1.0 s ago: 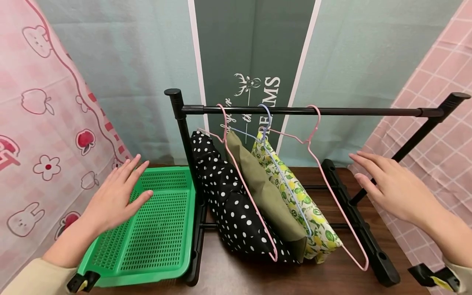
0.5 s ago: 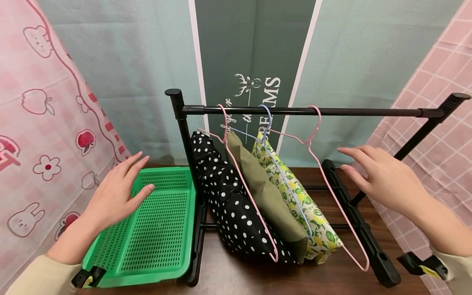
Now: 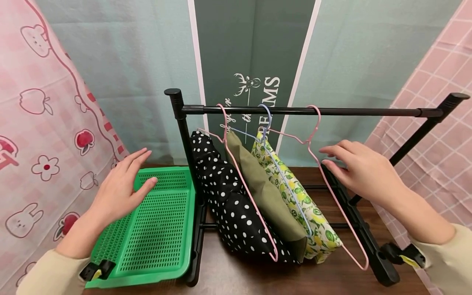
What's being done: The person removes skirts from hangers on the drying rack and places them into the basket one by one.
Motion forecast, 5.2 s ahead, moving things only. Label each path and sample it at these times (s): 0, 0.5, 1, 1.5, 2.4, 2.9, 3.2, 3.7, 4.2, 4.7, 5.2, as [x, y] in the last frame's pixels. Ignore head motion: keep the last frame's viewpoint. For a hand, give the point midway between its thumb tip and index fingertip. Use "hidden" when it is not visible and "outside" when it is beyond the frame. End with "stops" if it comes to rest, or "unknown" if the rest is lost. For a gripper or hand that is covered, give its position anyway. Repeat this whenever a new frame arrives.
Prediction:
left hand: [156, 167] [165, 167] [177, 164] [189, 167] [199, 181] [201, 184] [204, 187] [207, 191] [209, 193] stops
right hand: [329, 157] [316, 154] [299, 149] [276, 146] [246, 145] [231, 146] [227, 146] [223, 144] [224, 143] stops

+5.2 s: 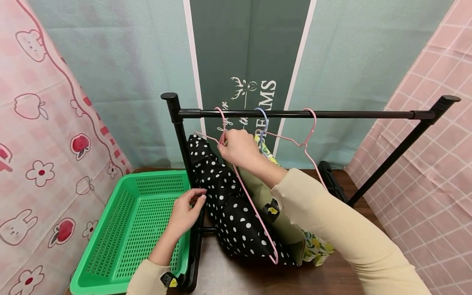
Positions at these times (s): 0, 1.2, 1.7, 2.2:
black polka-dot skirt: [228, 207] [234, 205] [240, 204] [243, 202]
pink hanger: [230, 158] [239, 150] [249, 144] [261, 143]
right hand: [223, 145] [232, 134] [240, 128] [248, 125]

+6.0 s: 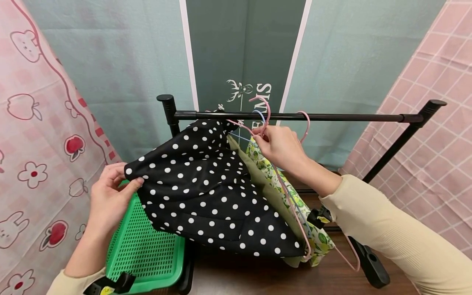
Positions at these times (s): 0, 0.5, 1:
left hand: [141, 178] [133, 173] [119, 168]

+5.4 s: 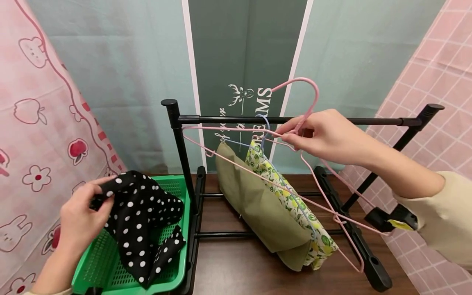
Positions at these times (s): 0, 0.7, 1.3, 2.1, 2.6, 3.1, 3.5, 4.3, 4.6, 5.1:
black polka-dot skirt: [144, 221] [158, 232] [157, 236] stops
pink hanger: [301, 149] [337, 144] [374, 148] hidden hidden [407, 196] [387, 188] [359, 161] [346, 158] [336, 159]
left hand: [106, 197] [156, 240] [167, 246] [157, 234] [146, 233] [152, 229] [158, 221] [172, 209] [179, 205] [184, 204]
right hand: [295, 145] [338, 135] [380, 139] unknown

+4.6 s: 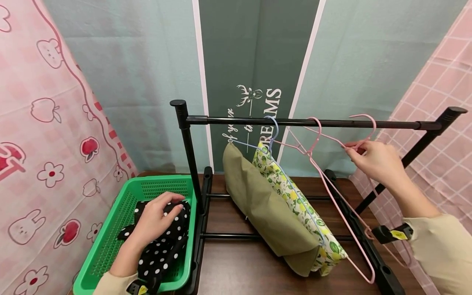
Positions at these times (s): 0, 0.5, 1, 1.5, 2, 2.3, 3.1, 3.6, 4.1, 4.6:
pink hanger: [358, 161] [347, 162] stops
blue hanger: [274, 161] [274, 161] [274, 161] [274, 161] [274, 161] [274, 161] [274, 161] [272, 158] [272, 158] [269, 152]
left hand: [186, 205] [190, 204] [195, 204] [195, 205] [195, 198] [196, 199] [212, 194] [218, 193] [221, 192] [222, 194]
right hand: [355, 148] [345, 150] [342, 151] [355, 148] [366, 148] [333, 152] [275, 154] [269, 157] [268, 154] [267, 147]

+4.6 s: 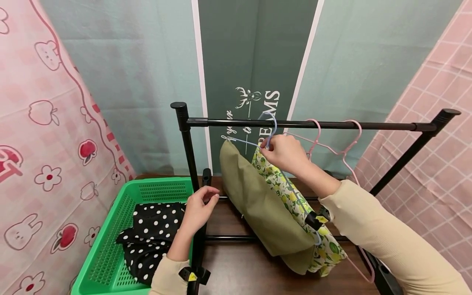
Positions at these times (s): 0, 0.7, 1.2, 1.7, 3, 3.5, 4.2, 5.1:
olive green skirt: [265, 207] [259, 201] [255, 199] [255, 200] [256, 198] [255, 198] [246, 197] [235, 197]
blue hanger: [269, 154] [269, 147] [267, 144] [269, 144] [270, 142] [269, 142] [272, 146] [272, 150]
left hand: [222, 195] [224, 198] [228, 202] [229, 203] [235, 204] [235, 204] [217, 201] [193, 191]
right hand: [267, 149] [263, 141] [260, 139] [264, 140] [268, 140] [268, 141] [274, 142] [270, 147]

